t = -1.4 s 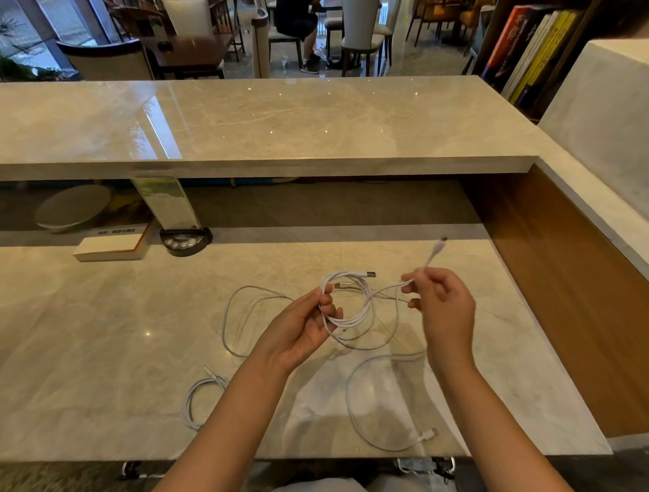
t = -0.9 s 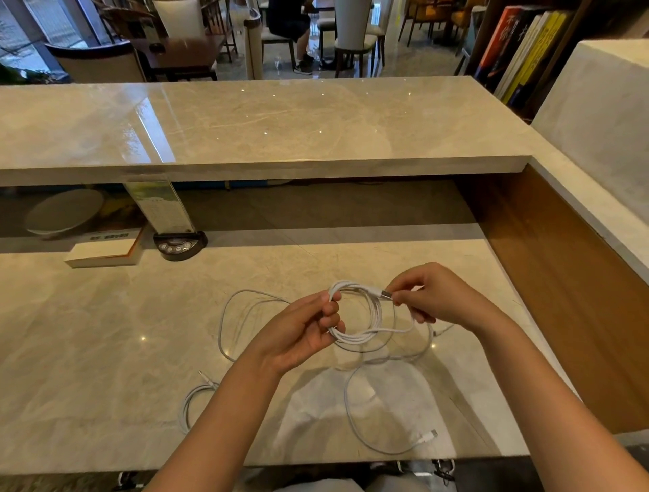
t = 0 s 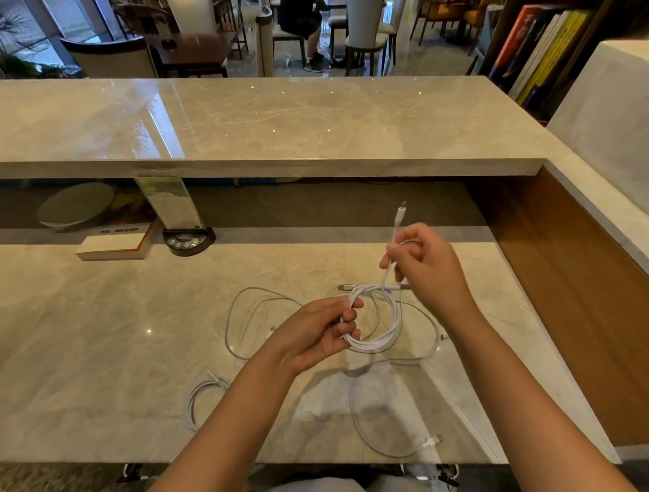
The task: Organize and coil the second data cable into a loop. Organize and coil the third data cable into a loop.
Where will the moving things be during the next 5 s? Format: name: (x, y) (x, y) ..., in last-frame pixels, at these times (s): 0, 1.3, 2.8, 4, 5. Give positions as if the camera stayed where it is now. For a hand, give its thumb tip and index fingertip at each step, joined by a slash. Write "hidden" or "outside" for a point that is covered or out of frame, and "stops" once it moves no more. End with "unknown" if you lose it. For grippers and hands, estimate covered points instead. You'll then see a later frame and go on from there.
white data cable: (373, 318) (365, 336) (335, 337) (193, 399) (200, 389)
left hand: (352, 301)/(365, 306) (344, 313)/(357, 309) (312, 307)/(315, 305) (187, 408)/(190, 388) (202, 360)/(216, 356)
right hand: (385, 246)/(386, 248) (382, 322)/(381, 339) (345, 316)/(340, 312) (226, 386)/(227, 382) (288, 368)/(274, 357)

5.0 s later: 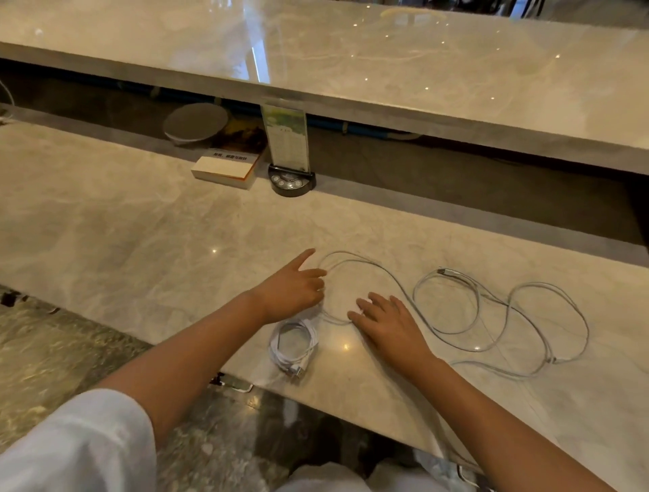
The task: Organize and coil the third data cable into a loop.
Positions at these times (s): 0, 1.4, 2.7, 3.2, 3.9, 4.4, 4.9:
white data cable: (441, 335) (514, 354) (508, 332) (531, 326) (531, 324) (494, 250) (473, 286)
left hand: (292, 303)/(307, 304) (510, 304)/(523, 314) (518, 288)/(523, 301) (526, 286)/(534, 309) (526, 282)/(544, 304) (495, 212)/(514, 218) (461, 253)/(479, 269)
right hand: (369, 336)/(357, 321) (530, 307)/(523, 306) (543, 315)/(555, 301) (583, 299)/(591, 299) (592, 286)/(604, 264) (508, 342)/(504, 361) (588, 297)/(638, 321)

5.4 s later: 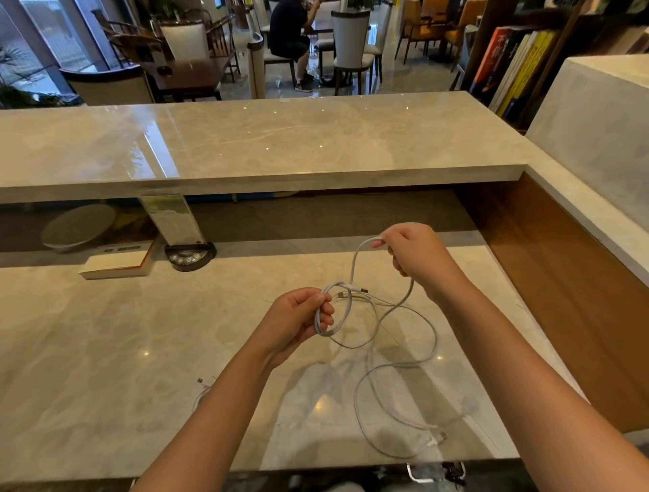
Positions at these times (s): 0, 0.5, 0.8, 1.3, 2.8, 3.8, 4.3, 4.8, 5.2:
white data cable: (350, 299) (322, 289) (330, 289) (315, 302) (318, 299) (338, 309) (351, 309) (371, 319) (362, 310)
left hand: (325, 296)/(334, 302) (317, 276)/(332, 270) (315, 273)/(331, 269) (295, 285)/(298, 280) (302, 294)/(304, 282) (319, 296)/(327, 290) (335, 295)/(341, 290) (353, 298)/(366, 304) (349, 285)/(367, 290)
right hand: (384, 229)/(368, 245) (330, 309)/(332, 314) (332, 322)/(336, 328) (384, 326)/(391, 340) (399, 317)/(396, 324) (367, 311)/(365, 289) (373, 282)/(369, 277) (392, 251)/(387, 256) (364, 295)/(349, 268)

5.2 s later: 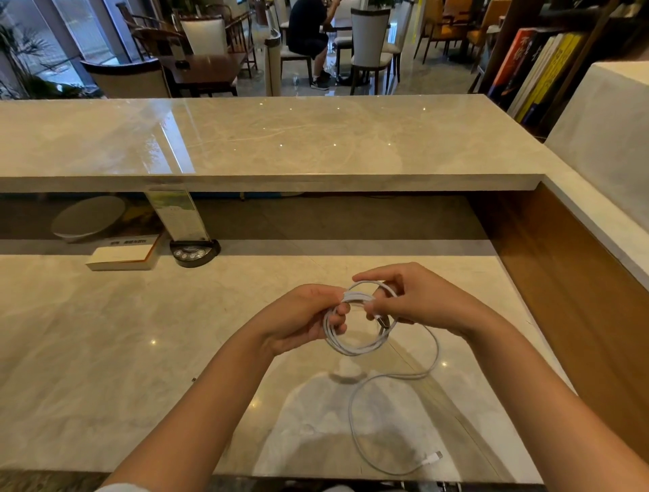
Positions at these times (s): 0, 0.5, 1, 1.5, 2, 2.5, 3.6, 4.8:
white data cable: (359, 321) (345, 297) (346, 312) (345, 321) (340, 332) (344, 341) (340, 350) (223, 364)
left hand: (347, 294)/(366, 300) (320, 288)/(335, 290) (329, 297)/(340, 303) (329, 304)/(338, 310) (325, 307)/(334, 314) (329, 311)/(339, 318) (325, 316)/(337, 321) (239, 353)/(251, 344)
right hand: (361, 306)/(347, 276) (367, 285)/(353, 273) (372, 306)/(355, 297) (369, 311)/(354, 308) (351, 312)/(344, 285) (346, 304)/(348, 296) (367, 332)/(362, 331) (283, 331)/(274, 317)

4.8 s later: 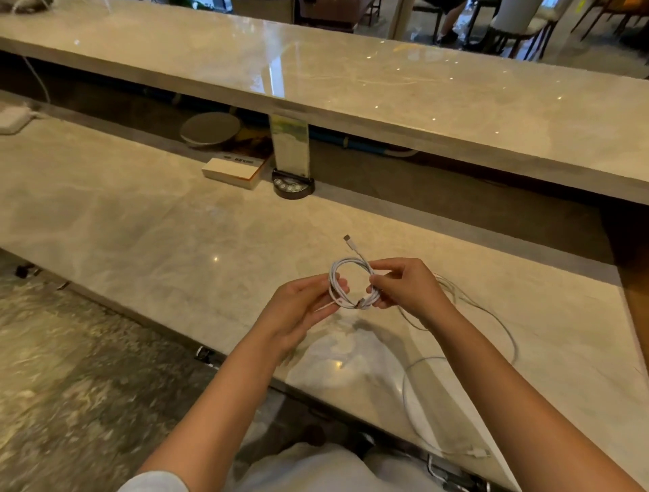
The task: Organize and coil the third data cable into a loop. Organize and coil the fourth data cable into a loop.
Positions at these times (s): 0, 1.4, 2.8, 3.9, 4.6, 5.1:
white data cable: (354, 282) (269, 317) (289, 285) stops
white data cable: (467, 350) (467, 350) (452, 350) (499, 302) (496, 276) (514, 270)
left hand: (330, 285)/(342, 280) (265, 322)/(259, 317) (379, 338)/(391, 334) (439, 267)/(444, 282) (478, 229)/(495, 232) (488, 239)/(520, 245)
right hand: (373, 280)/(367, 265) (295, 315)/(301, 312) (463, 362)/(459, 352) (563, 250)/(552, 254) (479, 278)/(482, 288) (490, 236)/(497, 240)

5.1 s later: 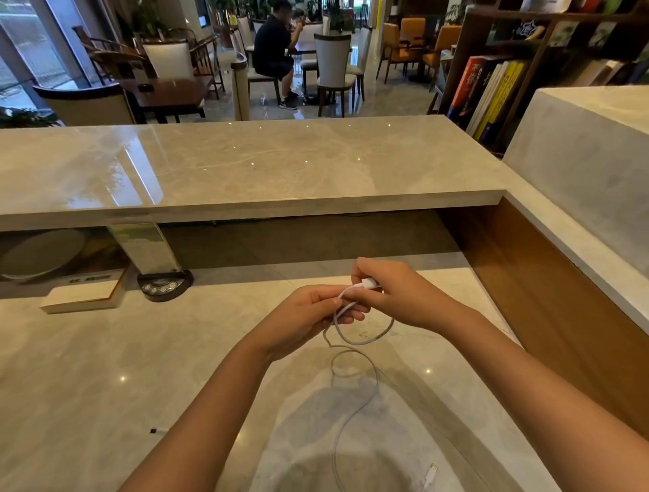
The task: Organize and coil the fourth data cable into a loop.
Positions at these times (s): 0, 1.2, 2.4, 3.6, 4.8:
white data cable: (360, 325) (347, 337) (336, 305) (332, 305) (366, 325)
left hand: (343, 292)/(367, 287) (330, 297)/(346, 307) (320, 279)/(334, 278) (309, 298)/(322, 302) (346, 318)/(360, 316)
right hand: (343, 288)/(352, 287) (350, 293)/(345, 287) (352, 311)/(330, 311) (367, 244)/(352, 257) (336, 348)/(344, 364)

